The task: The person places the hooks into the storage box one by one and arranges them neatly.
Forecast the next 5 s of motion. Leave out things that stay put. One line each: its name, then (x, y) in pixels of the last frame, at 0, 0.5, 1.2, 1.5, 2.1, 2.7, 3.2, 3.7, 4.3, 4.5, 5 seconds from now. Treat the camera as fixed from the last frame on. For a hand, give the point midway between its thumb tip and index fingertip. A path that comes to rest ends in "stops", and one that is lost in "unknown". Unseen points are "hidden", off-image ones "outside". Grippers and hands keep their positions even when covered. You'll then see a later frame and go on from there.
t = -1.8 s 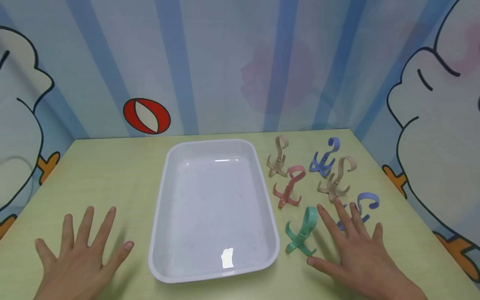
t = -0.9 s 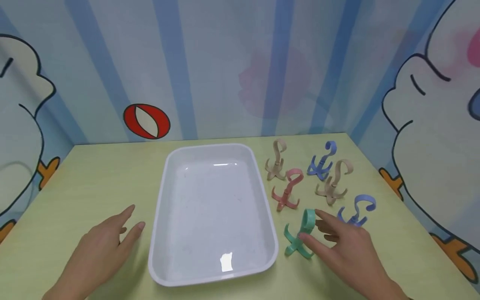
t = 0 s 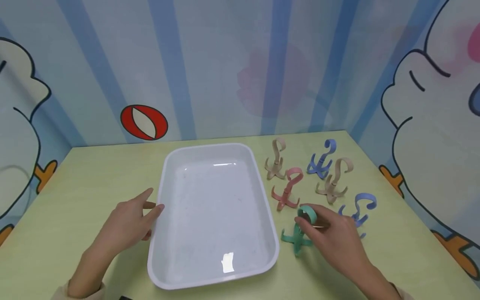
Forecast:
green plastic hook: (300, 232) (300, 230) (301, 213) (299, 207) (288, 194) (273, 188) (260, 185) (246, 183) (236, 180) (233, 177) (220, 174)
left hand: (163, 195) (168, 193) (168, 189) (168, 189) (168, 188) (170, 189) (171, 190) stops
right hand: (293, 211) (291, 208) (296, 193) (296, 187) (283, 174) (269, 168) (255, 165) (241, 163) (229, 160) (225, 158) (213, 155)

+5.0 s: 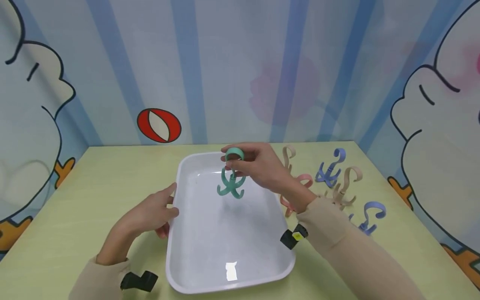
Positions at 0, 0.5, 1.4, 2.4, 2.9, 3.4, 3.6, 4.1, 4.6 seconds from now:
green plastic hook: (232, 177) (225, 174) (214, 173) (206, 173) (203, 173) (201, 172) stops
right hand: (226, 157) (218, 157) (207, 156) (199, 158) (197, 156) (195, 156) stops

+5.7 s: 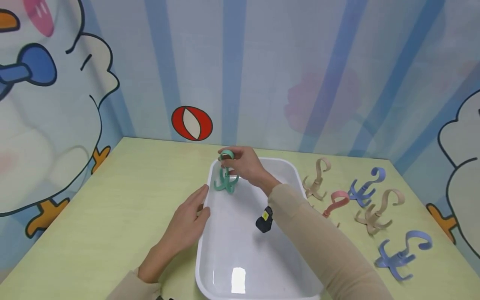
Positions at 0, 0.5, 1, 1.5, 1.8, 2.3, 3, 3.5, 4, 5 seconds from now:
right hand: (221, 157) (222, 158) (236, 149) (277, 157) (309, 163) (341, 166) (371, 179) (401, 190) (400, 208) (390, 225)

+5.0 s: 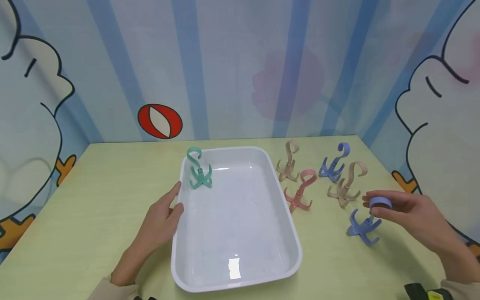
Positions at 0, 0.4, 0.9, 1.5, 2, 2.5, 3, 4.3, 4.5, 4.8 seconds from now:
blue plastic hook: (368, 223) (369, 223) (368, 224) (361, 213) (344, 210) (318, 205) (288, 190) (272, 183) (270, 184) (267, 177)
right hand: (357, 198) (356, 198) (355, 196) (350, 186) (331, 179) (306, 171) (276, 158) (261, 155) (261, 155) (258, 149)

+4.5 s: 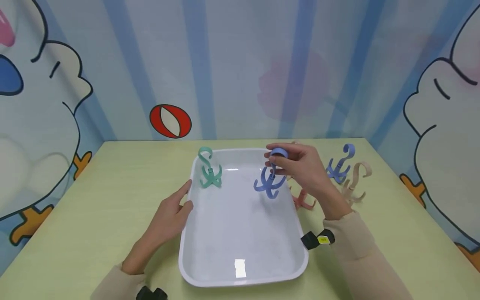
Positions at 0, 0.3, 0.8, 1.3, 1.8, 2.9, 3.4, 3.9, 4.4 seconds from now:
blue plastic hook: (271, 177) (268, 171) (260, 166) (258, 164) (254, 165) (249, 167) stops
right hand: (266, 154) (263, 148) (254, 143) (251, 142) (247, 143) (240, 147) stops

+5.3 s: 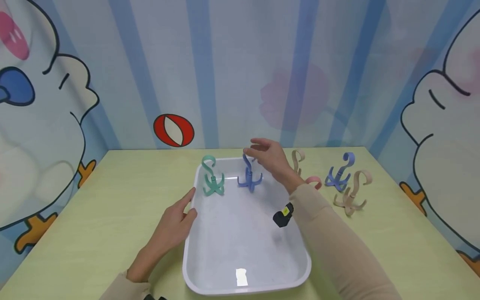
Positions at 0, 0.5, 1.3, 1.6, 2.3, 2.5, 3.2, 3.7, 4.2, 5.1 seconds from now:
right hand: (246, 146) (253, 140) (262, 144) (266, 147) (276, 151) (279, 152) (295, 153) (300, 160) (302, 169) (300, 180)

